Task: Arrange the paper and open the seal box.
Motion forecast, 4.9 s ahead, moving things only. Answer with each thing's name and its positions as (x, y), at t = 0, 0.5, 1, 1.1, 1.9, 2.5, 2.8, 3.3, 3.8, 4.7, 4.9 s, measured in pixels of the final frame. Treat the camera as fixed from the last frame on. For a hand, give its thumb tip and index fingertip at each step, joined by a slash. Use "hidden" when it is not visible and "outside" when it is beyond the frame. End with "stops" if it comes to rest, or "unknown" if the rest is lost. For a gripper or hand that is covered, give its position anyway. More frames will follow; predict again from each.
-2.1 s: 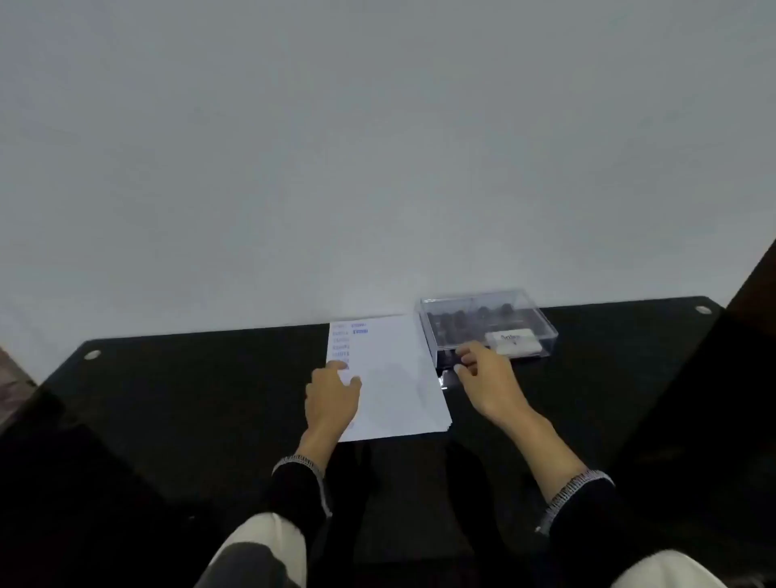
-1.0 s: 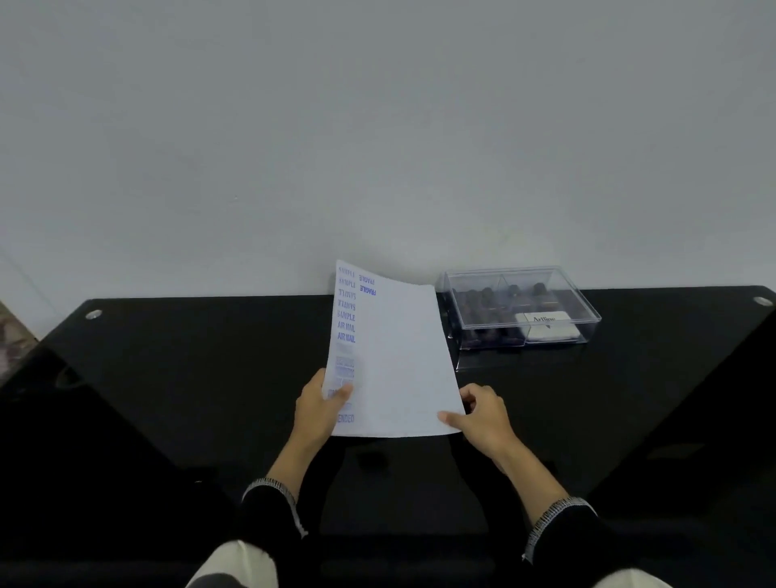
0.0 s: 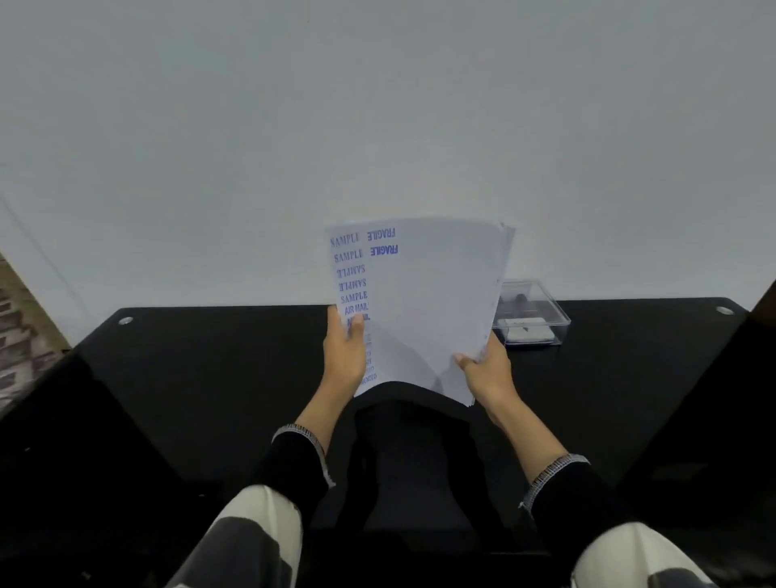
stack of white stamped paper: (418, 309) (379, 359) (360, 377) stops
clear plastic stamp box: (526, 321) (526, 321) (526, 321) (496, 313) (497, 346) (501, 380) (495, 376) (495, 376) (496, 379) (523, 378) (523, 376)
clear plastic box lid: (529, 302) (529, 302) (529, 302) (497, 297) (499, 325) (504, 361) (506, 336) (489, 311) (464, 309) (502, 313) (505, 313)
Artline ink pad: (526, 330) (526, 330) (526, 330) (526, 330) (525, 360) (532, 396) (526, 393) (526, 393) (525, 398) (556, 392) (556, 390)
black rubber stamp with purple top: hidden hidden hidden hidden hidden hidden hidden (490, 378) (490, 378) (520, 383) (520, 383)
left hand: (356, 313)/(356, 307) (330, 361)/(327, 356) (404, 343)/(404, 327) (430, 337)/(427, 319) (426, 371)/(438, 357) (431, 372)/(440, 377) (446, 355)/(443, 342) (419, 325)/(413, 320) (418, 321)/(408, 318) (453, 331)/(448, 327) (449, 328)/(451, 326)
right hand: (457, 354)/(467, 324) (449, 372)/(453, 360) (518, 340)/(531, 334) (532, 336)/(552, 333) (553, 358)/(564, 362) (567, 380)/(577, 380) (578, 341)/(585, 333) (553, 328)/(557, 328) (529, 384)/(537, 354) (569, 368)/(565, 358) (571, 367)/(567, 356)

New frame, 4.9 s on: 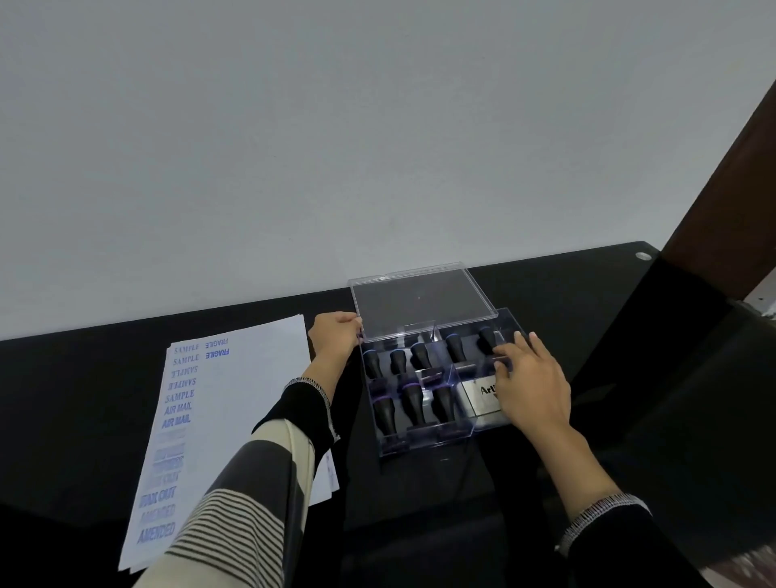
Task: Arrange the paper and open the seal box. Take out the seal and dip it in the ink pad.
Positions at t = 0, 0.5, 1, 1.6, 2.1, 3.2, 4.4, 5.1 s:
stack of white stamped paper: (233, 427) (233, 427) (258, 423) (316, 423) (309, 459) stops
clear plastic stamp box: (449, 381) (461, 378) (457, 386) (474, 380) (475, 382) (469, 377) stops
Artline ink pad: (487, 395) (521, 403) (501, 424) (515, 423) (519, 431) (497, 390) (289, 508) (425, 575)
left hand: (358, 323)/(360, 320) (255, 363)/(265, 348) (220, 434)/(167, 433) (260, 438)/(238, 425) (239, 468)/(225, 462) (356, 444)/(342, 424) (292, 487)/(290, 440) (312, 478)/(308, 453)
right hand: (503, 360)/(497, 345) (454, 371)/(450, 363) (394, 413)/(401, 410) (430, 413)/(429, 416) (419, 411)/(410, 419) (493, 361)/(522, 330) (362, 428)/(338, 448) (472, 455)/(459, 488)

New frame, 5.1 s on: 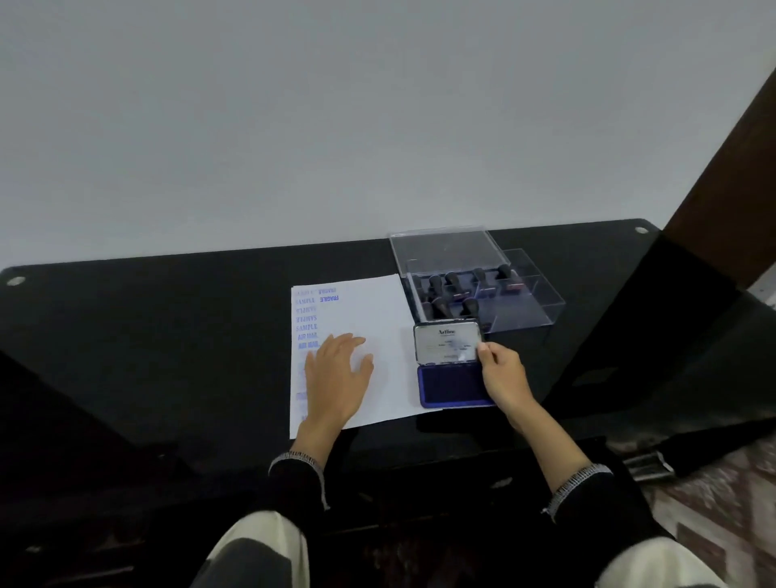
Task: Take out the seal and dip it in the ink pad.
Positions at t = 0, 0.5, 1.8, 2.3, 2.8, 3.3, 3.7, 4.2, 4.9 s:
Artline ink pad: (451, 364) (488, 381) (464, 371) stops
black rubber stamp with purple top: (470, 310) (470, 310) (454, 285) (398, 318) (403, 333) (479, 356) (476, 342) (493, 355) (489, 355)
left hand: (365, 352)/(361, 339) (371, 361)/(365, 345) (372, 360)/(361, 347) (303, 346)/(292, 331) (304, 356)/(296, 340) (330, 362)/(322, 345) stops
right hand: (482, 342)/(470, 363) (518, 353)/(509, 357) (455, 283)/(468, 279) (390, 318)/(395, 323) (391, 331)/(400, 328) (468, 360)/(486, 349) (465, 346)/(480, 334) (478, 362)/(488, 338) (477, 362)/(487, 334)

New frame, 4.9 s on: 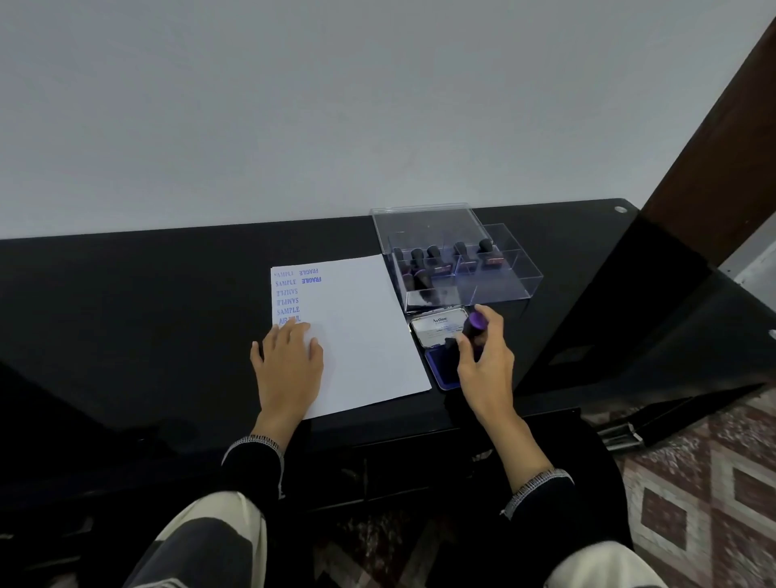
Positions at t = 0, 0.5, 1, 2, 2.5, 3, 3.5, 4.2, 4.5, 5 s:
black rubber stamp with purple top: (472, 331) (458, 346) (458, 347) (461, 344) (456, 338) (460, 345) (462, 348) (459, 344) (459, 343) (455, 337)
right hand: (460, 338)/(470, 310) (456, 355)/(455, 329) (457, 360)/(454, 328) (450, 338)/(455, 334) (447, 330)/(450, 328) (451, 339)/(453, 331) (454, 345)/(456, 334) (452, 340)/(453, 332) (452, 338)/(453, 331) (448, 333)/(449, 326)

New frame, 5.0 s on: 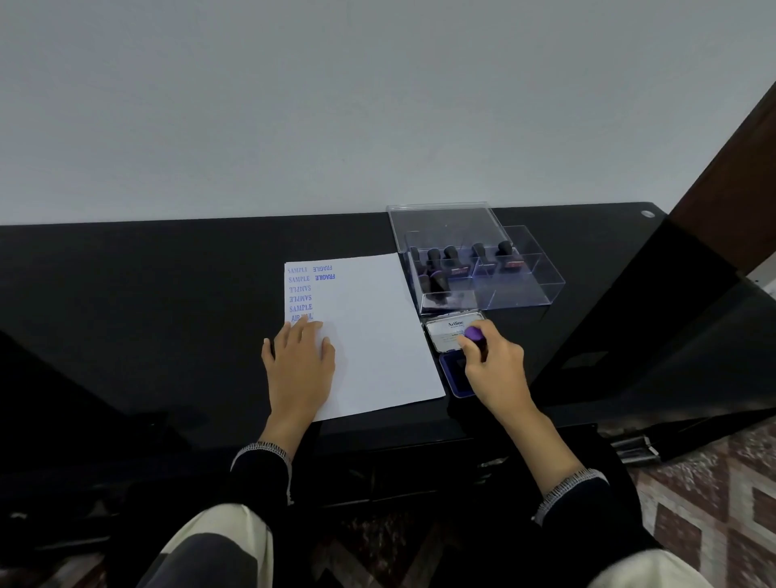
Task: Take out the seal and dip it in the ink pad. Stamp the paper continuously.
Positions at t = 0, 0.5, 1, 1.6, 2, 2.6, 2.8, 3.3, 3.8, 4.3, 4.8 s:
black rubber stamp with purple top: (472, 343) (475, 349) (433, 305) (338, 254) (327, 266) stops
left hand: (325, 342)/(315, 324) (325, 341)/(315, 323) (323, 335)/(310, 320) (293, 306)/(291, 287) (296, 303)/(300, 285) (303, 304)/(304, 281) (303, 305)/(304, 281) (303, 304)/(294, 281) stops
right hand: (465, 338)/(466, 331) (469, 345)/(469, 336) (434, 291)/(432, 289) (333, 247)/(337, 244) (320, 261)/(327, 256) (319, 264)/(325, 256) (319, 266)/(326, 257) (319, 266)/(327, 254) (317, 261)/(324, 254) (318, 268)/(325, 258) (318, 269)/(325, 257)

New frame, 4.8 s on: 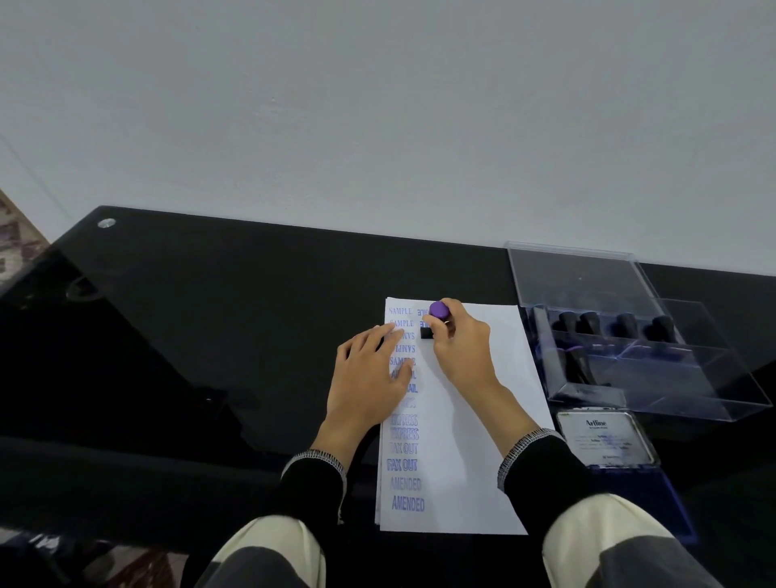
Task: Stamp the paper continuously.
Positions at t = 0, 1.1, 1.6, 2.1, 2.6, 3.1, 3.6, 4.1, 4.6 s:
black rubber stamp with purple top: (436, 319) (437, 322) (437, 321) (436, 316) (436, 318) (437, 321) (436, 318) (486, 302) (480, 326)
left hand: (407, 355)/(395, 322) (409, 357)/(397, 325) (409, 356)/(397, 323) (409, 354)/(397, 321) (408, 354)/(397, 320) (409, 354)/(397, 319) (409, 354)/(397, 322) (408, 354)/(397, 323) (410, 357)/(406, 348)
right hand: (430, 317)/(439, 303) (430, 321)/(438, 306) (430, 320)/(436, 305) (430, 312)/(436, 299) (430, 317)/(437, 303) (431, 322)/(438, 305) (430, 315)/(437, 302) (492, 292)/(491, 290) (484, 319)/(482, 315)

